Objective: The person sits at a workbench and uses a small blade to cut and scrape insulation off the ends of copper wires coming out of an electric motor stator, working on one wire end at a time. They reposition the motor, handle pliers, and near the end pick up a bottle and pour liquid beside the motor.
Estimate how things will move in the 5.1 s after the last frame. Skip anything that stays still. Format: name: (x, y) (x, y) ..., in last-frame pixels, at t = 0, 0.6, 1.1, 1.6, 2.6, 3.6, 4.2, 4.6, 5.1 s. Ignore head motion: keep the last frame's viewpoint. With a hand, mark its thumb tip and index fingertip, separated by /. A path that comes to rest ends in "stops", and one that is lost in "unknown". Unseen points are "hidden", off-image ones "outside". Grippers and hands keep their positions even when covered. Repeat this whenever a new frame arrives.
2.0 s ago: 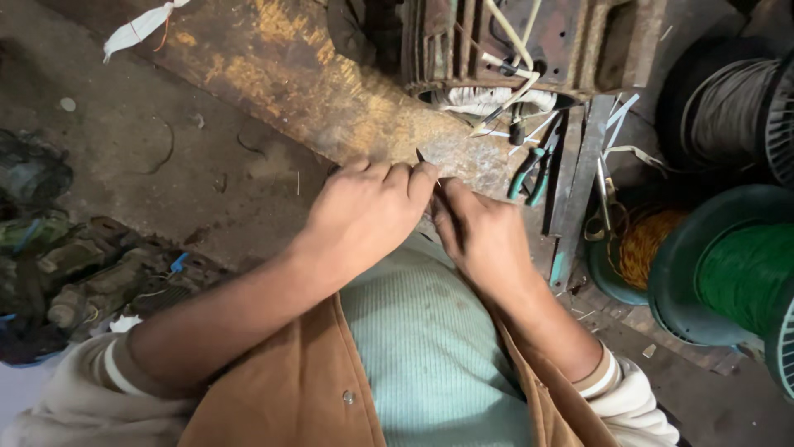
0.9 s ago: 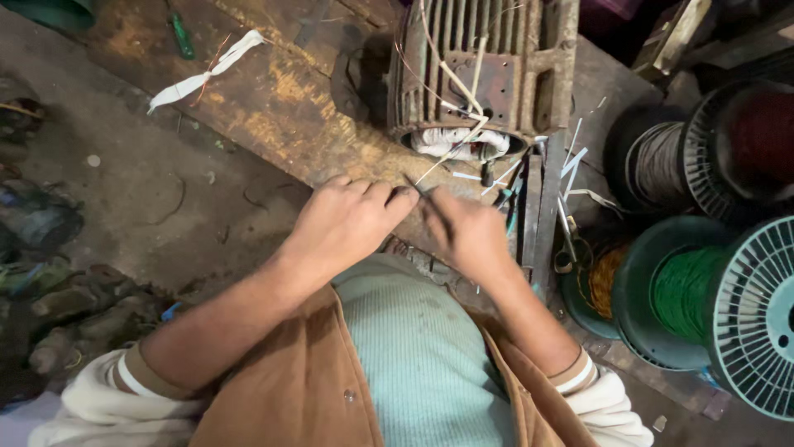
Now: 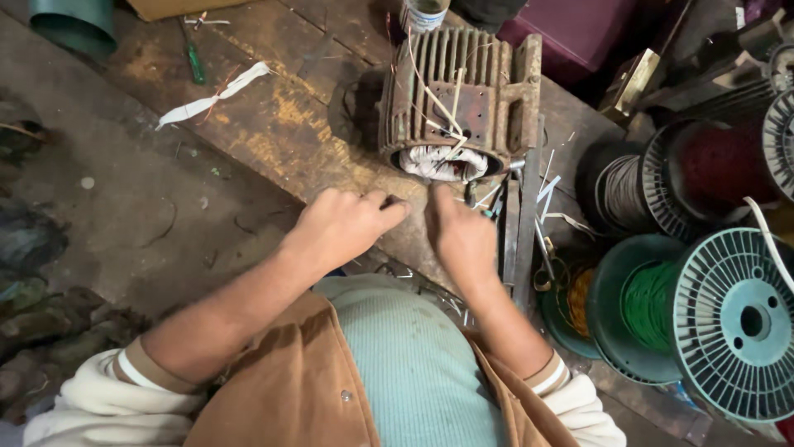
small dark steel blade: (432, 189) (409, 200) (464, 193) (427, 180) (471, 183) (477, 182) (471, 216) (438, 218) (401, 225)
copper lead wire with cream sleeve: (434, 166) (426, 163) (430, 165) (438, 162) (437, 163) (434, 169) (453, 163) (441, 159) (435, 180)
left hand: (376, 212)/(394, 202) (381, 216)/(388, 202) (379, 206)/(399, 195) (372, 212)/(393, 197) (381, 209)/(405, 196) (418, 181)/(413, 177) (441, 211)/(449, 182) (429, 153)/(433, 147) (428, 192)/(428, 211)
right hand: (425, 207)/(430, 193) (416, 212)/(420, 204) (456, 206)/(458, 185) (426, 207)/(436, 199) (461, 198)/(466, 187) (447, 177)/(448, 171) (460, 205)/(465, 204) (432, 209)/(439, 205) (397, 254)/(397, 220)

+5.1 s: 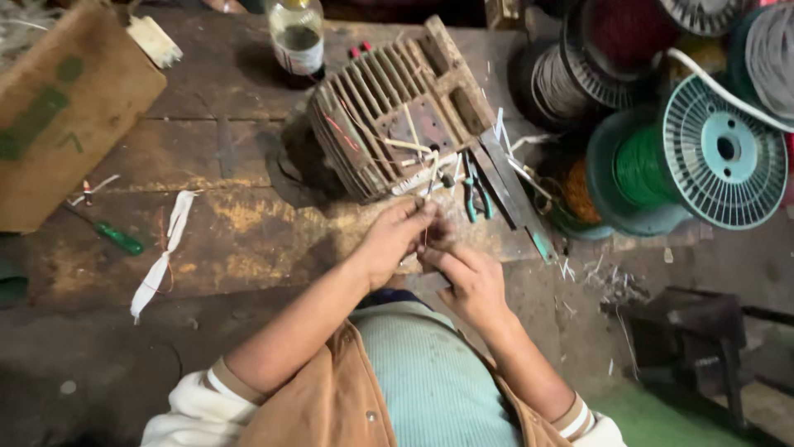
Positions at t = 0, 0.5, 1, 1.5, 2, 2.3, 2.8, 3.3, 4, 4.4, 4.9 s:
small dark steel blade: (428, 252) (465, 225) (420, 219) (407, 236) (451, 208) (457, 207) (449, 192) (404, 234) (432, 197) (419, 238) (403, 228)
copper lead wire with cream sleeve: (429, 196) (418, 199) (416, 195) (413, 197) (415, 194) (394, 192) (418, 199) (416, 198) (405, 184) (423, 193) (417, 200)
left hand: (428, 208)/(437, 223) (385, 248)/(394, 242) (372, 256)/(382, 251) (379, 261)/(383, 250) (424, 242)/(422, 248) (397, 245)/(403, 241) (417, 248)/(422, 244) (406, 255)/(407, 249) (394, 236)/(378, 221) (396, 264)/(400, 254) (397, 258)/(400, 252)
right hand: (439, 277)/(424, 252) (457, 231)/(459, 221) (418, 234)/(425, 230) (414, 248)/(418, 242) (458, 224)/(456, 227) (468, 224)/(463, 213) (455, 212)/(458, 209) (428, 248)/(418, 230) (449, 219)/(443, 215) (429, 249)/(429, 237) (424, 239)/(420, 225)

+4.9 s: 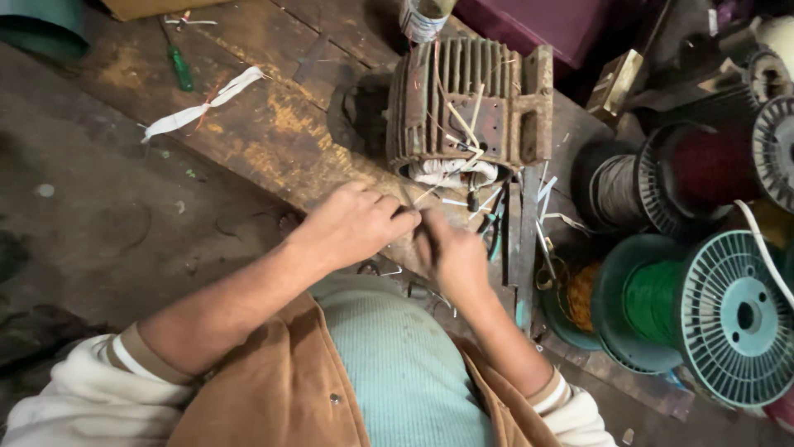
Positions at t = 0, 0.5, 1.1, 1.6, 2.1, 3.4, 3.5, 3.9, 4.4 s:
small dark steel blade: (413, 206) (455, 196) (416, 206) (421, 220) (484, 195) (443, 207) (461, 203) (439, 185) (431, 216)
left hand: (393, 222)/(398, 219) (414, 231)/(423, 225) (395, 221)/(401, 215) (388, 224)/(398, 212) (401, 215)/(418, 208) (414, 228)/(415, 226) (421, 227)/(426, 226) (388, 222)/(399, 218) (385, 223)/(407, 207)
right hand: (425, 228)/(429, 213) (453, 220)/(458, 226) (426, 225)/(431, 210) (423, 231)/(426, 220) (474, 204)/(481, 181) (441, 228)/(443, 224) (457, 219)/(463, 222) (437, 210)/(448, 204) (421, 224)/(431, 219)

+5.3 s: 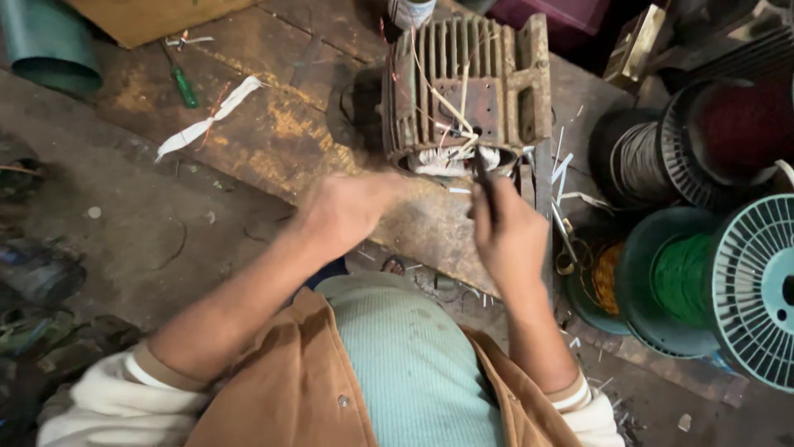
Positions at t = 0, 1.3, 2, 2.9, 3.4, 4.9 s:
small dark steel blade: (484, 176) (494, 183) (405, 202) (435, 179) (531, 190) (419, 205)
copper lead wire with short white sleeve: (431, 120) (431, 120) (431, 120) (431, 120) (436, 117) (412, 159)
left hand: (393, 199)/(404, 190) (393, 180)/(393, 168) (392, 222)/(397, 210) (384, 221)/(398, 211) (444, 178)/(456, 132) (375, 216)/(382, 198)
right hand: (474, 192)/(480, 190) (482, 194)/(489, 189) (415, 228)/(420, 213) (430, 201)/(441, 202) (522, 203)/(515, 215) (420, 210)/(427, 205)

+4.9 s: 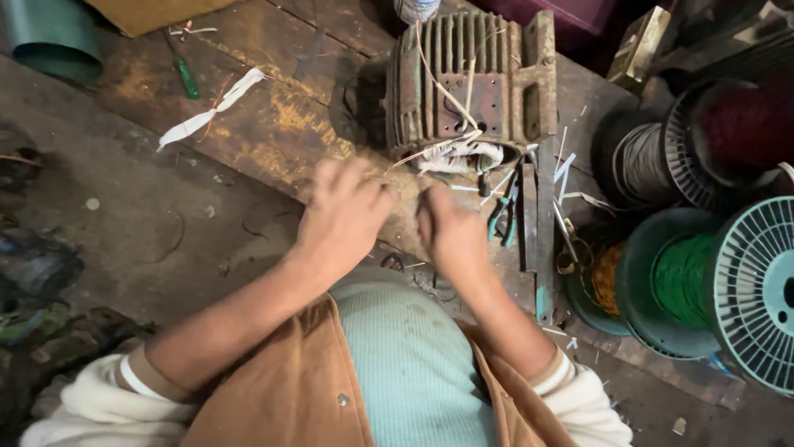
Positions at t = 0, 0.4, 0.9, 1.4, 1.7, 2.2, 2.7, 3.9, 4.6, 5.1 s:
small dark steel blade: (422, 201) (436, 199) (411, 223) (477, 221) (476, 208) (476, 213) (461, 230) (547, 207) (525, 161) (637, 154)
copper lead wire with cream sleeve: (429, 166) (432, 171) (439, 171) (460, 159) (460, 159) (460, 159) hidden hidden hidden hidden
copper lead wire with straight cream sleeve: (470, 81) (470, 81) (470, 81) (470, 81) (470, 81) (470, 81) (491, 103) (515, 144) (513, 126) (490, 142)
left hand: (377, 210)/(385, 193) (383, 217)/(388, 200) (379, 226)/(387, 209) (329, 217)/(317, 206) (344, 123)/(334, 113) (477, 69)/(476, 45) (499, 112)/(500, 99) (511, 156)/(511, 145) (503, 140)/(501, 124) (485, 138)/(491, 134)
right hand: (422, 206)/(430, 201) (426, 208)/(433, 205) (422, 241)/(430, 236) (480, 231)/(489, 232) (485, 224)/(493, 216) (469, 231)/(483, 217) (462, 243)/(477, 236) (527, 203)/(542, 186) (526, 165)/(516, 140) (650, 147)/(643, 132)

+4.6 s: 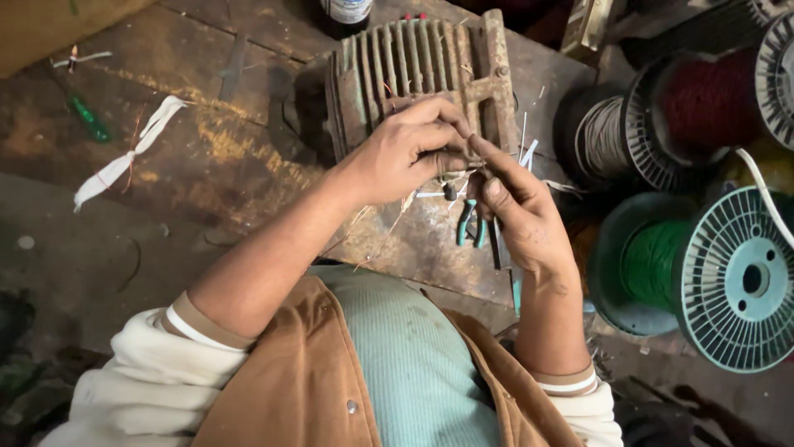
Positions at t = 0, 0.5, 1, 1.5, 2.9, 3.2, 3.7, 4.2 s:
small dark steel blade: (486, 176) (601, 174) (471, 151) (499, 186) (501, 257) (460, 216) (484, 220) (597, 173)
copper lead wire with straight cream sleeve: (469, 161) (446, 170) (449, 148) (448, 164) (470, 197) (449, 178) (449, 175) (442, 171)
left hand: (460, 166)/(456, 148) (441, 156)/(447, 151) (444, 149)/(445, 138) (449, 153)/(443, 146) (443, 189)/(454, 181) (426, 185)/(450, 169) (435, 180)/(444, 166) (427, 173)/(440, 164)
right hand: (487, 185)/(474, 151) (614, 168)/(605, 148) (478, 173)/(466, 142) (495, 204)/(492, 156) (497, 283)/(499, 247) (458, 219)/(466, 183) (489, 236)/(492, 189) (554, 176)/(544, 134)

